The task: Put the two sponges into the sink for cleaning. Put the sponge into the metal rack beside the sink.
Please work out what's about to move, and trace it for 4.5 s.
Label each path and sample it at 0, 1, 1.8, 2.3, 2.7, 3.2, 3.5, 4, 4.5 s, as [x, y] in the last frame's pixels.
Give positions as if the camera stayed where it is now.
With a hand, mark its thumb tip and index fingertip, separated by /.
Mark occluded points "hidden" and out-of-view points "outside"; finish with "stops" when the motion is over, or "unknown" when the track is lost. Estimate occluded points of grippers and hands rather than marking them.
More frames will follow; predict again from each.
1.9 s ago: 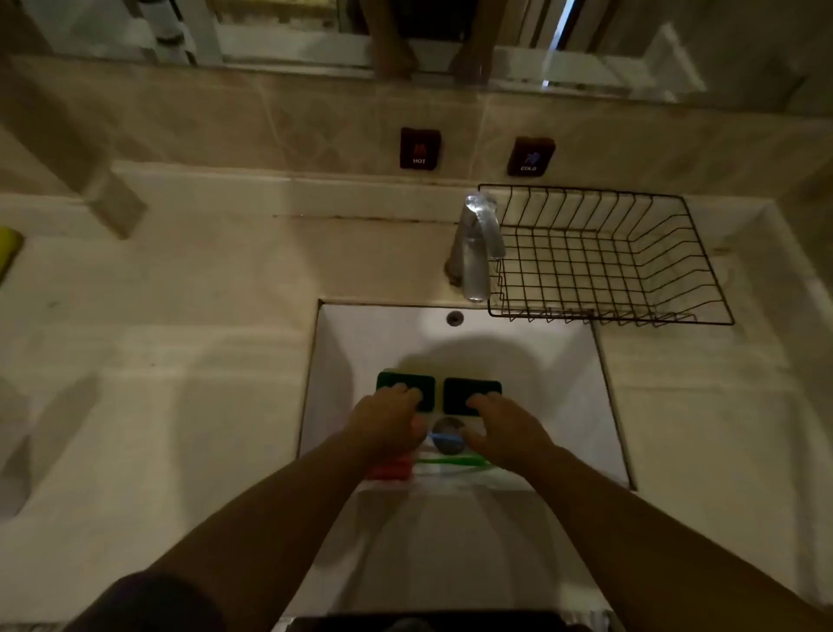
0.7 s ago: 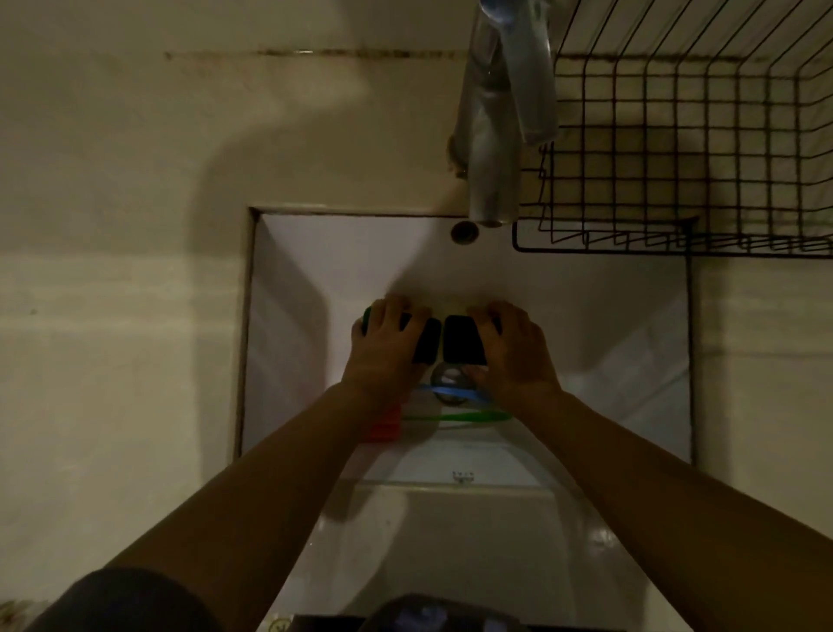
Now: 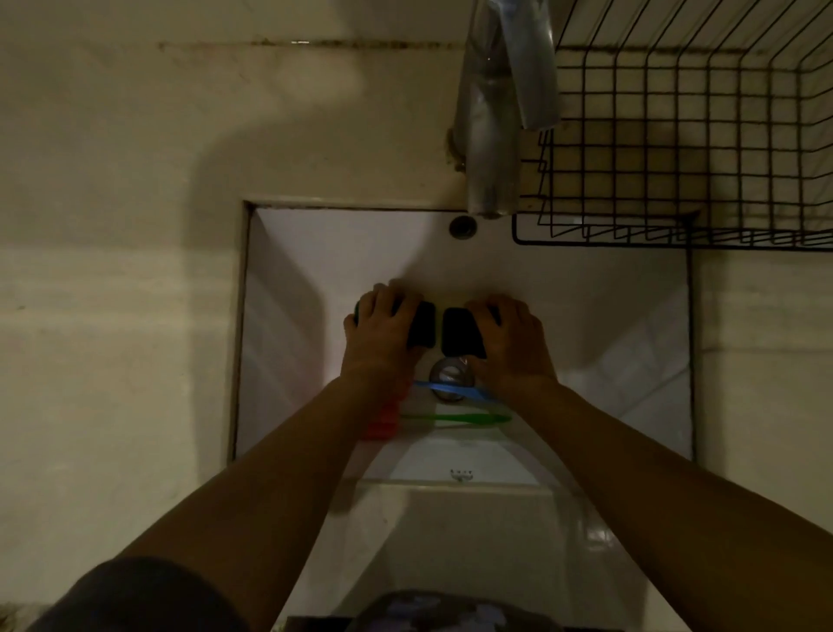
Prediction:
green and yellow sponge: [397, 324] [422, 322] [440, 223] [585, 155] [767, 59] [683, 78] [635, 83] [606, 74] [600, 75]
green and yellow sponge: [479, 331] [537, 344] [706, 266] outside outside [823, 77] [744, 84] [715, 70] [709, 71]
left hand: [424, 343]/[416, 298] [452, 360]/[451, 263] [507, 291]/[519, 73] [653, 231]/[686, 6] [800, 131]/outside [700, 121]/outside [655, 124]/[660, 37] [627, 99]/[633, 17] [621, 100]/[628, 24]
right hand: [468, 358]/[474, 306] [504, 381]/[535, 288] [616, 335]/[737, 112] [759, 267]/outside outside [789, 120]/[812, 11] [712, 120]/[733, 27] [684, 106]/[703, 38] [680, 109]/[697, 39]

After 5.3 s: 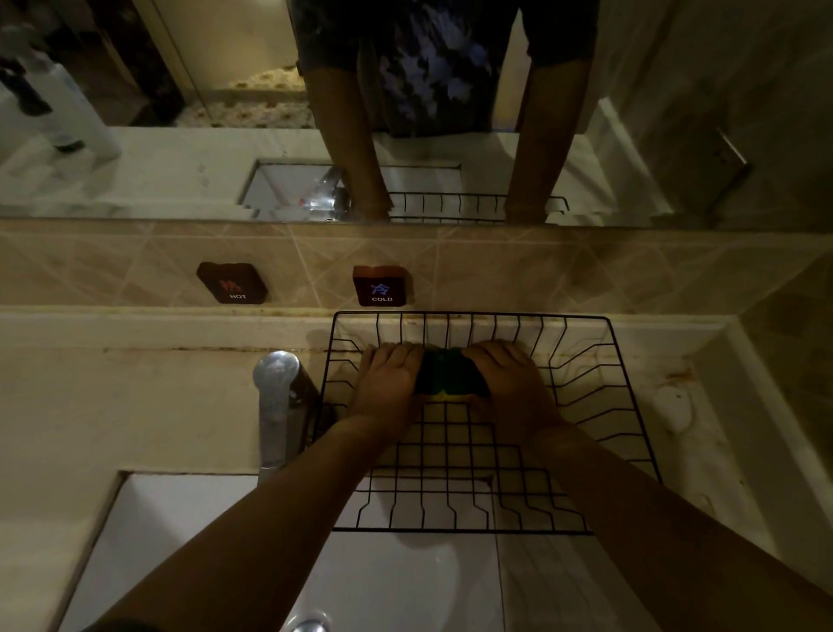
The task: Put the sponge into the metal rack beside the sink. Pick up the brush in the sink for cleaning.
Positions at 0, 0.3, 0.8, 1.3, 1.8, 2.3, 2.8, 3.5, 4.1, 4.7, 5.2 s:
left hand: [423, 384]/[421, 340] [413, 393]/[423, 339] [422, 422]/[427, 381] [400, 471]/[403, 428] [372, 506]/[376, 456] [290, 555]/[296, 523] outside/[239, 594] outside outside outside outside
right hand: [459, 390]/[467, 352] [464, 396]/[468, 345] [466, 422]/[472, 365] [461, 466]/[472, 416] [445, 498]/[453, 458] [325, 577]/[341, 539] outside/[272, 584] outside outside outside outside

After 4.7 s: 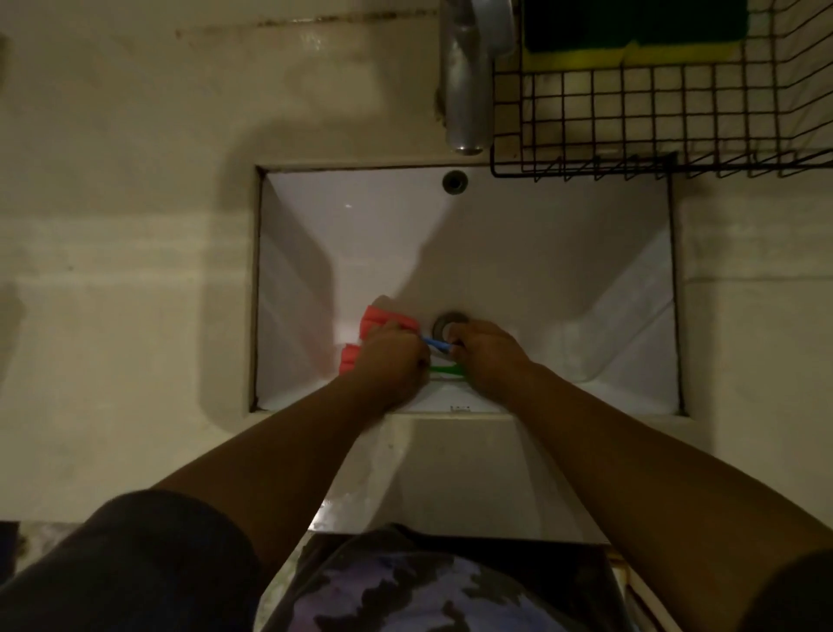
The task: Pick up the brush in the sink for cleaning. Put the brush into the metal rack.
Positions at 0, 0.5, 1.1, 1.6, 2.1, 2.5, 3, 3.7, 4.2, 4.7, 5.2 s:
blue-handled brush with red sponge head: [427, 340] [436, 331] [462, 273] [483, 123] outside [542, 10] [692, 29] [681, 46] [626, 85] [612, 96] [612, 97]
green-handled brush with red sponge head: [420, 367] [419, 371] [447, 334] [450, 214] [497, 107] [508, 132] [662, 131] [667, 110] [626, 125] [617, 147] [611, 156]
left hand: [427, 364]/[425, 365] [432, 365]/[435, 365] [474, 332]/[472, 333] [511, 198]/[484, 225] [581, 73]/[563, 91] [588, 90]/[544, 139] [763, 98]/[722, 118] [731, 85]/[723, 101] [682, 96]/[669, 104] [655, 127]/[640, 145] [640, 137]/[628, 156]
right hand: [451, 347]/[452, 343] [467, 331]/[473, 341] [498, 276]/[506, 291] [554, 117]/[554, 148] outside outside/[638, 36] [786, 23]/[774, 54] [743, 37]/[736, 63] [684, 77]/[672, 91] [665, 87]/[649, 93] [662, 86]/[650, 97]

